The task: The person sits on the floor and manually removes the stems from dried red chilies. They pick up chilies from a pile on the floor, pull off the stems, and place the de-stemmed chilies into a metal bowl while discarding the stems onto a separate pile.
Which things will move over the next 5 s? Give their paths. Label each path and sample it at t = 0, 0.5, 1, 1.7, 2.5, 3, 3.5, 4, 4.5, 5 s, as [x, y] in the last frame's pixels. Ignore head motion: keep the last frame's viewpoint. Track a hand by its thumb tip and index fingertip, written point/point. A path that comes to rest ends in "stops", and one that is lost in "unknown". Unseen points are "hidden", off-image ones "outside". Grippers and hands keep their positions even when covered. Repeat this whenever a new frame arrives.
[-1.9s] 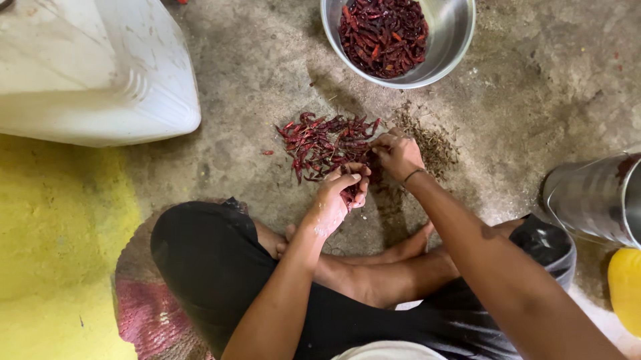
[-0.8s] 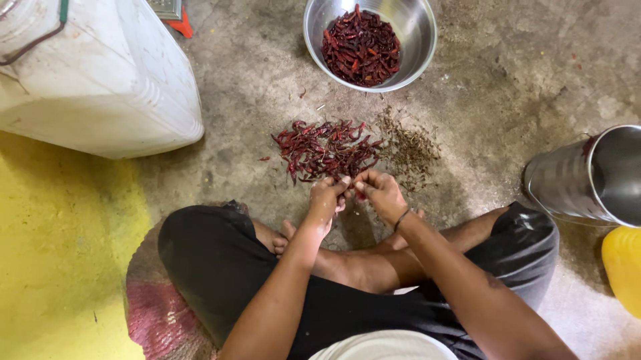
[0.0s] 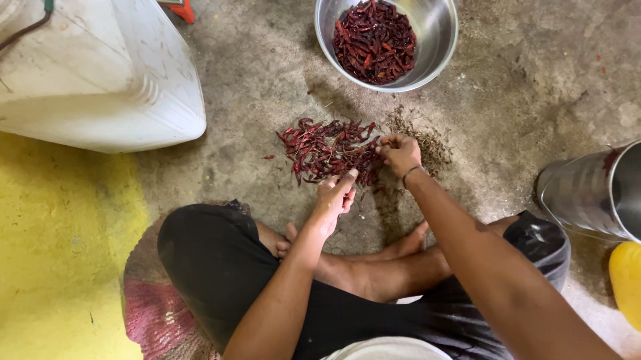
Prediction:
handful of dried red chilies: [344, 187] [342, 182] [350, 188] [353, 192] [355, 193] [350, 189] [355, 193] [353, 192] [345, 189] [341, 185]
left hand: [355, 174]/[350, 189] [356, 172]/[355, 179] [364, 186]/[366, 190] [366, 190]/[363, 197] [369, 193]/[369, 199] [359, 184]/[357, 187] [368, 186]/[365, 198] [365, 184]/[370, 189] [351, 178]/[355, 179] [349, 172]/[355, 183]
right hand: [378, 148]/[382, 143] [376, 158]/[377, 156] [373, 180]/[374, 177] [404, 162]/[399, 157] [376, 190]/[374, 189] [372, 183]/[375, 181] [397, 160]/[398, 155] [388, 184]/[381, 179] [370, 179]/[366, 180] [389, 163]/[392, 162]

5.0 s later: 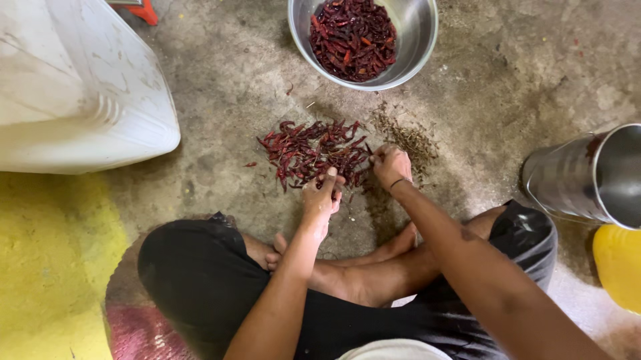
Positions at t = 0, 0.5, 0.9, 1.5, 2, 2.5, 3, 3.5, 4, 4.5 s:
handful of dried red chilies: [327, 186] [332, 185] [335, 184] [336, 184] [339, 184] [327, 182] [310, 172] [323, 170] [327, 173] [320, 168]
left hand: [334, 171]/[341, 183] [342, 178]/[343, 181] [345, 175]/[346, 184] [341, 169]/[340, 173] [347, 183]/[347, 178] [333, 168]/[340, 173] [325, 161]/[316, 170] [331, 161]/[336, 161] [335, 164]/[339, 165] [326, 153]/[331, 166]
right hand: [374, 157]/[376, 156] [362, 189]/[358, 186] [359, 173]/[356, 172] [345, 156]/[353, 160] [350, 171]/[348, 168] [360, 149]/[355, 145] [329, 153]/[334, 152] [353, 149]/[350, 151] [352, 157]/[352, 154] [363, 132]/[366, 120]

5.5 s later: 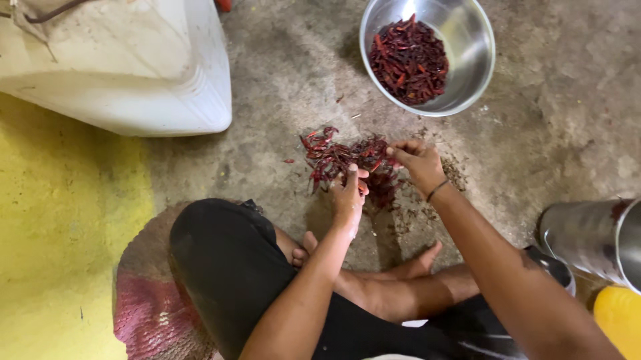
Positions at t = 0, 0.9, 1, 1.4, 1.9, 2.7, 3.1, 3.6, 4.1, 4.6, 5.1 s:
handful of dried red chilies: [356, 184] [391, 216] [397, 220] [399, 218] [400, 218] [398, 215] [405, 222] [416, 216] [406, 195] [408, 182] hidden
left hand: [353, 166]/[365, 177] [401, 205]/[403, 212] [410, 208]/[406, 221] [411, 207]/[411, 214] [415, 208]/[414, 211] [414, 214]/[404, 209] [419, 214]/[415, 223] [427, 208]/[424, 207] [409, 188]/[417, 184] [420, 166]/[423, 176] [429, 64]/[393, 53]
right hand: [390, 150]/[388, 148] [426, 204]/[421, 201] [422, 211]/[418, 208] [427, 214]/[424, 211] [440, 210]/[436, 207] [429, 217]/[425, 221] [446, 232]/[443, 231] [428, 200]/[432, 198] [442, 219]/[440, 214] [475, 200]/[478, 187] [469, 204]/[467, 198]

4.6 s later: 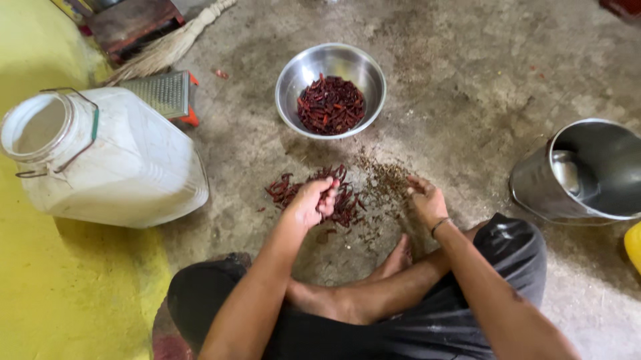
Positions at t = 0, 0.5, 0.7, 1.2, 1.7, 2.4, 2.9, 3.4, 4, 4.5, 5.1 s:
small bunch of dried red chilies: hidden hidden hidden hidden [335, 202] [327, 218] [331, 235] [327, 219] [312, 229] [313, 224] hidden
left hand: [330, 178]/[335, 185] [298, 110]/[283, 112] [287, 182]/[278, 179] [275, 219]/[273, 216] [276, 217]/[277, 215] [320, 223]/[321, 210] [326, 223]/[330, 220] [318, 228]/[316, 223] [301, 212]/[308, 211] [307, 215]/[309, 214] [328, 157]/[319, 162]
right hand: [411, 189]/[410, 177] [409, 194]/[408, 190] [400, 197]/[397, 193] [339, 210]/[334, 201] [333, 204]/[333, 194] [335, 213]/[329, 207] [332, 228]/[331, 226] [335, 224]/[333, 224] [322, 225]/[318, 220] [338, 218]/[339, 222] [384, 204]/[383, 204]

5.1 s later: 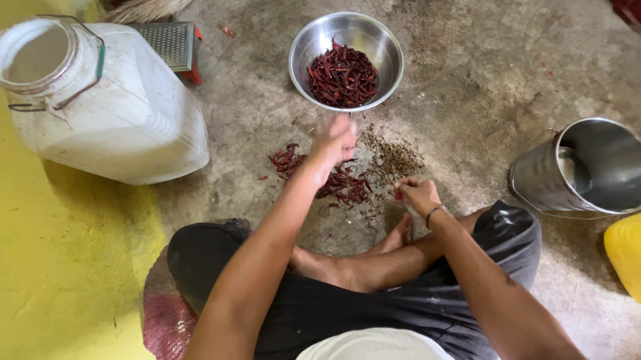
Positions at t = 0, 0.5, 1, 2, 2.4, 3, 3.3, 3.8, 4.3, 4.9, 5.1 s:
small bunch of dried red chilies: hidden hidden [360, 191] [345, 201] [344, 203] [337, 203] [322, 200] [342, 207] [324, 204] hidden hidden
left hand: [361, 129]/[349, 133] [330, 203]/[331, 203] [329, 203]/[332, 202] [338, 200]/[341, 198] [337, 203]/[341, 197] [336, 201]/[338, 195] [325, 194]/[326, 191] [345, 207]/[348, 204] [331, 201]/[333, 201] [340, 141]/[343, 148] [335, 122]/[313, 119]
right hand: [398, 186]/[396, 186] [357, 177]/[373, 182] [356, 185]/[370, 188] [348, 193]/[346, 190] [348, 194]/[347, 192] [355, 188]/[352, 192] [358, 191]/[355, 186] [347, 201]/[350, 206] [365, 196]/[362, 197] [403, 181]/[401, 176] [396, 184]/[393, 181]

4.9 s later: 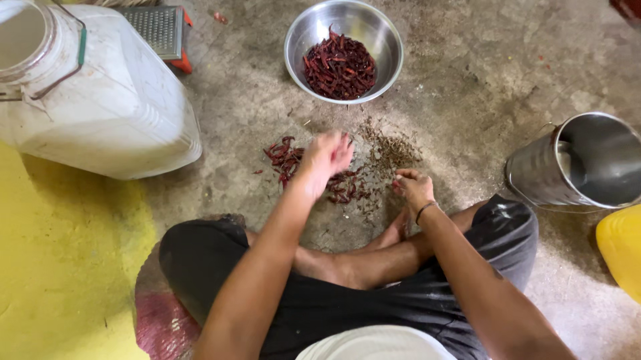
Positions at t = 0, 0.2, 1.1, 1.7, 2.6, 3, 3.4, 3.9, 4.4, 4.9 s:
small bunch of dried red chilies: hidden hidden [367, 186] [352, 187] [353, 191] [347, 192] [340, 193] [330, 197] [333, 196] [300, 194]
left hand: [337, 135]/[339, 143] [331, 115]/[308, 112] [325, 199]/[327, 201] [328, 184]/[337, 185] [350, 192]/[352, 196] [349, 193]/[349, 194] [340, 191]/[340, 191] [338, 195]/[335, 195] [342, 196]/[340, 195] [310, 193]/[306, 193]
right hand: [399, 175]/[397, 170] [392, 179]/[389, 175] [366, 177]/[366, 177] [358, 179]/[352, 176] [358, 178]/[360, 177] [354, 181]/[356, 180] [358, 190]/[360, 187] [355, 185]/[352, 188] [349, 195]/[348, 198] [373, 211]/[372, 210]

